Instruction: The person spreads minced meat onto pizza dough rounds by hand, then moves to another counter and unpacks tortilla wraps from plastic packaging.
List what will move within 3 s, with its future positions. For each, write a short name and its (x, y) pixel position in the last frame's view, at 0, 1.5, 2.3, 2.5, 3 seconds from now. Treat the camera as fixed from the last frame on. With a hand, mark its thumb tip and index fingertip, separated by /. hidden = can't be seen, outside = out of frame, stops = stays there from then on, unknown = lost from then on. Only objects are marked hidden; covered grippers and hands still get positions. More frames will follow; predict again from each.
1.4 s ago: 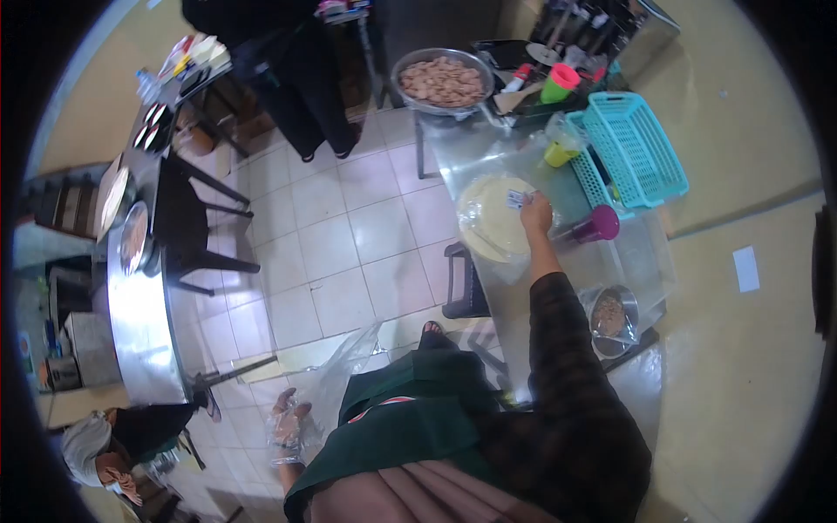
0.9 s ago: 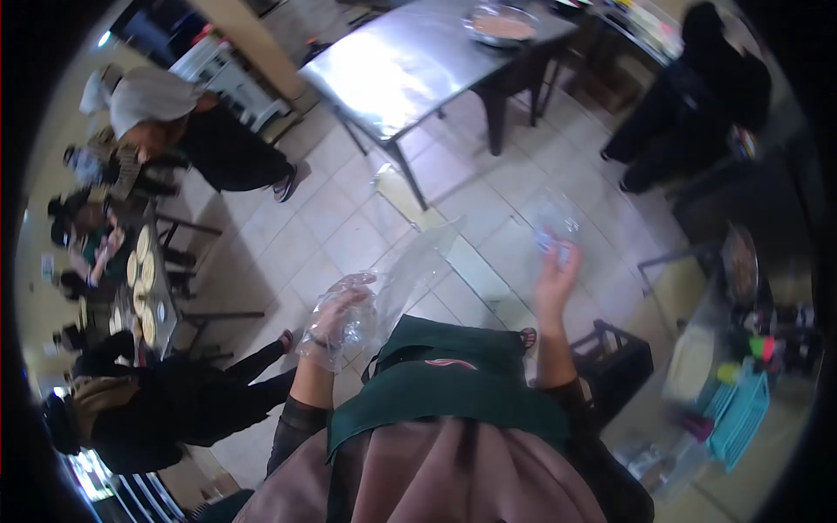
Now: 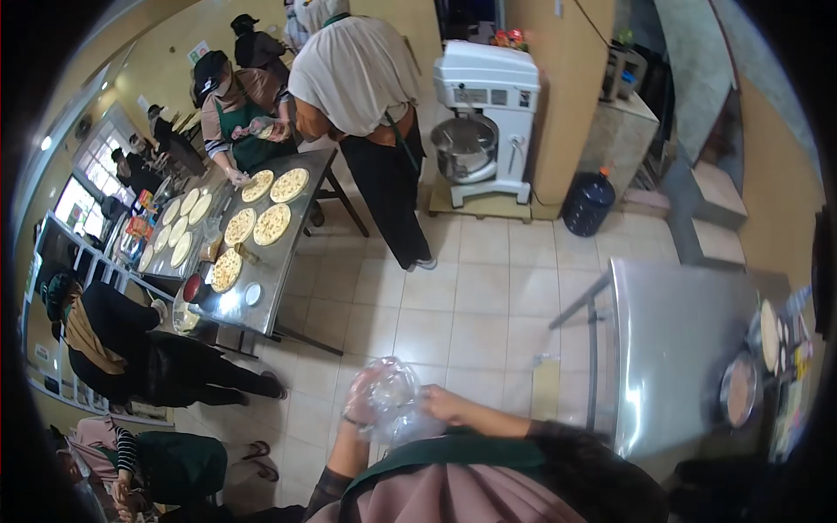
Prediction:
large clear plastic bag: (396, 421) (351, 103) (387, 43) (384, 44) (402, 21)
clear plastic wrapper with label: (390, 388) (351, 100) (389, 42) (385, 43) (402, 20)
left hand: (373, 370)/(386, 361) (354, 102)/(356, 103) (396, 50)/(395, 51) (377, 45)/(376, 45) (382, 17)/(394, 18)
right hand: (416, 410)/(406, 402) (353, 101)/(356, 99) (393, 31)/(395, 35) (388, 32)/(386, 31) (399, 20)/(398, 22)

